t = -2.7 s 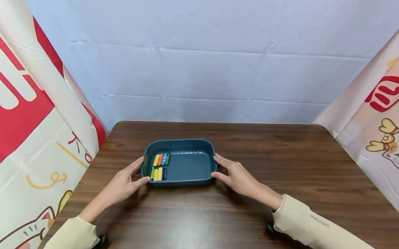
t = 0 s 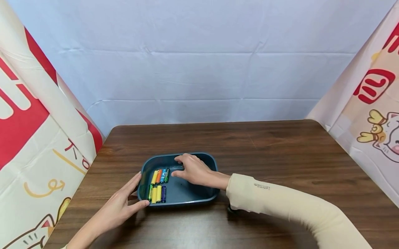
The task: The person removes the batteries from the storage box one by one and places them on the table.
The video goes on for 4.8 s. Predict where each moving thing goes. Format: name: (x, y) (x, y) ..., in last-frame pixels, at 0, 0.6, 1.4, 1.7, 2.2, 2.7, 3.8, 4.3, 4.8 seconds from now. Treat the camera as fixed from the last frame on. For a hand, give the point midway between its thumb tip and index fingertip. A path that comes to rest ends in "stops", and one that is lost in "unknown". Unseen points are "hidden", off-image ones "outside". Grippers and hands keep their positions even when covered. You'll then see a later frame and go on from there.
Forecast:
green and black battery: (168, 176) (168, 176) (168, 176) (168, 176) (169, 174) (190, 147) (230, 169) stops
right hand: (177, 166) (174, 171) (171, 174) (170, 175) (172, 173) (195, 151) (234, 169) stops

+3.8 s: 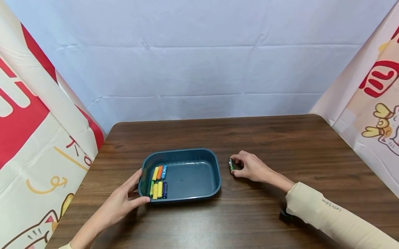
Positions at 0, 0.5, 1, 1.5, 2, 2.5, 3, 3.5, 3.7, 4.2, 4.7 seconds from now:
right hand: (236, 165) (236, 165) (235, 165) (235, 165) (235, 166) (232, 154) (188, 165) (170, 184) (169, 186) stops

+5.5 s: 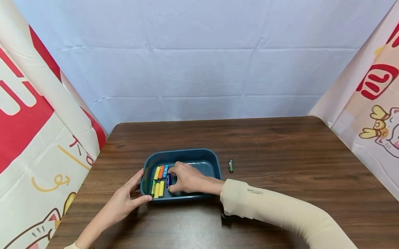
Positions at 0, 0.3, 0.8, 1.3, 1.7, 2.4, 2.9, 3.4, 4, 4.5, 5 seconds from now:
dark blue battery: (168, 181) (177, 166) (221, 143) (242, 156) (239, 163) (237, 165) stops
right hand: (173, 181) (182, 168) (224, 147) (246, 157) (244, 163) (242, 166) (241, 166) (242, 165) (242, 161) (204, 154) (175, 165)

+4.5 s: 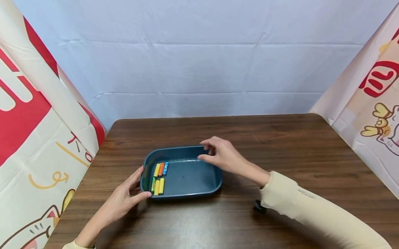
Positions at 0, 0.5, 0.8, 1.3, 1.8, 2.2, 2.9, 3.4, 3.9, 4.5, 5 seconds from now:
light blue battery: (165, 169) (165, 169) (165, 169) (165, 168) (165, 168) (165, 168) (169, 156) (207, 138) (243, 148) (244, 162) (244, 163)
right hand: (204, 152) (175, 162) (172, 166) (170, 168) (169, 168) (169, 168) (174, 159) (211, 142) (247, 151) (248, 163) (248, 164)

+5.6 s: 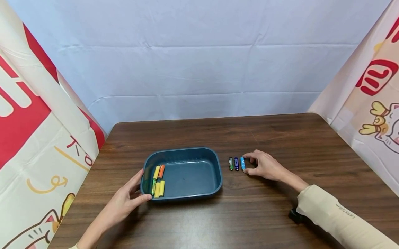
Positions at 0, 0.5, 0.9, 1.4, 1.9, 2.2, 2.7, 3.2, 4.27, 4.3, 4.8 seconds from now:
yellow battery: (161, 189) (161, 189) (161, 189) (161, 189) (161, 189) (162, 188) (162, 187) (165, 184) (224, 140) (227, 139) (252, 155)
right hand: (248, 163) (248, 163) (233, 154) (179, 173) (166, 186) (165, 187) (166, 188) (171, 189) (228, 144) (231, 143) (255, 157)

